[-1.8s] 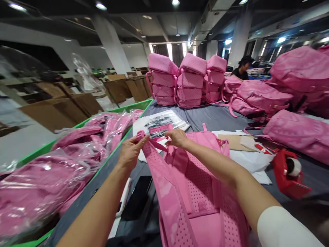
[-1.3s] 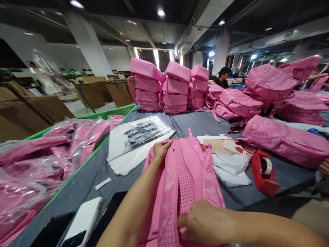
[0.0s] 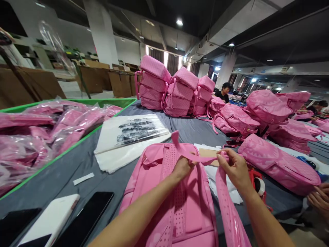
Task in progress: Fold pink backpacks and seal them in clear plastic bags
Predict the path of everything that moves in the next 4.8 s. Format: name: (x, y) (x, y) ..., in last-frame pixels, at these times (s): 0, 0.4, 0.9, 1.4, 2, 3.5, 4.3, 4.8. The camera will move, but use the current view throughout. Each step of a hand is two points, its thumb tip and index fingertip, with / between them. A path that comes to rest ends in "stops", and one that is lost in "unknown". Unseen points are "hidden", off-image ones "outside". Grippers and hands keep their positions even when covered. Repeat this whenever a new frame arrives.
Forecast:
pink backpack: (170, 202) (176, 236) (172, 221) (172, 203) (173, 230) (173, 198) (165, 184) (166, 186)
left hand: (194, 156)/(197, 163) (198, 163)/(202, 159) (191, 198)/(184, 214) (164, 147)/(161, 147) (168, 173)/(163, 169) (176, 171)/(173, 157) (173, 191)/(174, 194) (173, 210)/(172, 212)
right hand: (218, 156)/(220, 159) (197, 158)/(204, 154) (179, 152)/(180, 146) (178, 154)/(179, 146) (180, 174)/(179, 166) (179, 152)/(178, 148) (168, 189)/(163, 180) (165, 230)/(166, 227)

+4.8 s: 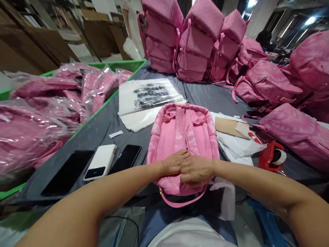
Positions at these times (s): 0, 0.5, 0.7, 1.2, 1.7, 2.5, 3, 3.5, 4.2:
pink backpack: (182, 145) (181, 148) (182, 147) (183, 163) (184, 162) (182, 144) (182, 152) (183, 160) (183, 160)
clear plastic bag: hidden hidden hidden hidden hidden (145, 91) (143, 92) (140, 85) (158, 124)
left hand: (189, 163)/(188, 164) (185, 167)/(188, 166) (186, 166)/(191, 163) (183, 133)/(182, 124) (183, 126)/(180, 119) (187, 133)/(183, 123) unknown
right hand: (183, 175)/(184, 173) (184, 183)/(184, 180) (185, 181)/(187, 178) (190, 125)/(186, 118) (184, 130)/(182, 123) (140, 113)/(143, 110) (152, 90)/(152, 94) (165, 80)/(175, 88) (161, 139)/(153, 136)

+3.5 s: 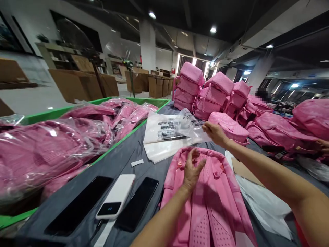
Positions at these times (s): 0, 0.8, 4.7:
clear plastic bag: (182, 128) (187, 161) (205, 205)
left hand: (202, 157)/(198, 150) (167, 184)/(169, 178) (179, 238)/outside
right hand: (200, 126)/(205, 132) (186, 178)/(179, 174) (242, 245)/outside

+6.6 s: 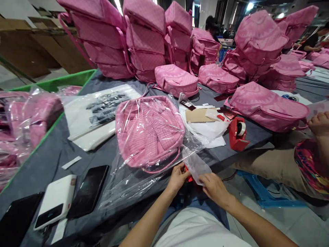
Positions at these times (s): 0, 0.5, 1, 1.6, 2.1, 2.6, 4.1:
clear plastic bag: (148, 141) (148, 141) (148, 141) (148, 141) (153, 140) (155, 143) (154, 148)
red tag with white tissue sleeve: (195, 168) (199, 164) (207, 167) (203, 181) (197, 145) (183, 129) (155, 136)
left hand: (195, 171)/(192, 169) (180, 171)/(187, 164) (193, 171)/(198, 168) (190, 174)/(202, 172) (183, 148)/(192, 139) (200, 121)/(198, 114) (106, 214)/(99, 240)
right hand: (207, 181)/(200, 179) (196, 186)/(195, 169) (203, 179)/(201, 167) (212, 191)/(208, 182) (196, 122)/(191, 125) (201, 147)/(198, 143) (212, 163)/(220, 166)

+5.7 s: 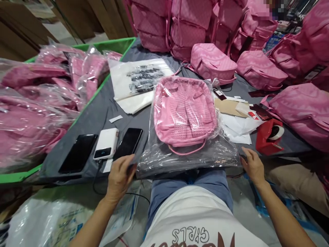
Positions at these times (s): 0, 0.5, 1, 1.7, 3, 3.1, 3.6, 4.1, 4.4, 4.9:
clear plastic bag: (186, 127) (186, 121) (185, 119) (187, 118) (183, 117) (182, 117) (185, 116) (184, 116) (185, 118) (187, 118)
left hand: (136, 164)/(135, 157) (139, 158)/(145, 159) (179, 151)/(173, 142) (182, 136)/(176, 142) (185, 138)/(176, 143) (185, 138)/(177, 143) (183, 136)/(177, 141) (183, 136)/(178, 141) (169, 141)/(168, 141) (166, 137)/(166, 139)
right hand: (240, 154)/(240, 149) (247, 144)/(239, 146) (236, 134)/(231, 137) (236, 130)/(234, 136) (281, 149)/(282, 160) (267, 146)/(271, 158) (196, 138)/(202, 136) (195, 141)/(202, 136) (194, 143)/(201, 136) (245, 131)/(248, 136)

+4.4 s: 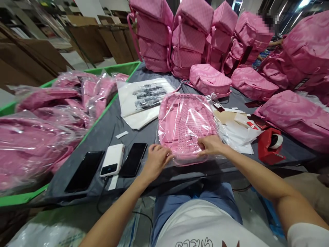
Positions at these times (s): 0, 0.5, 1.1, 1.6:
right hand: (197, 155)/(204, 147) (245, 141)/(248, 145) (280, 147)/(277, 154) (260, 151)/(263, 161)

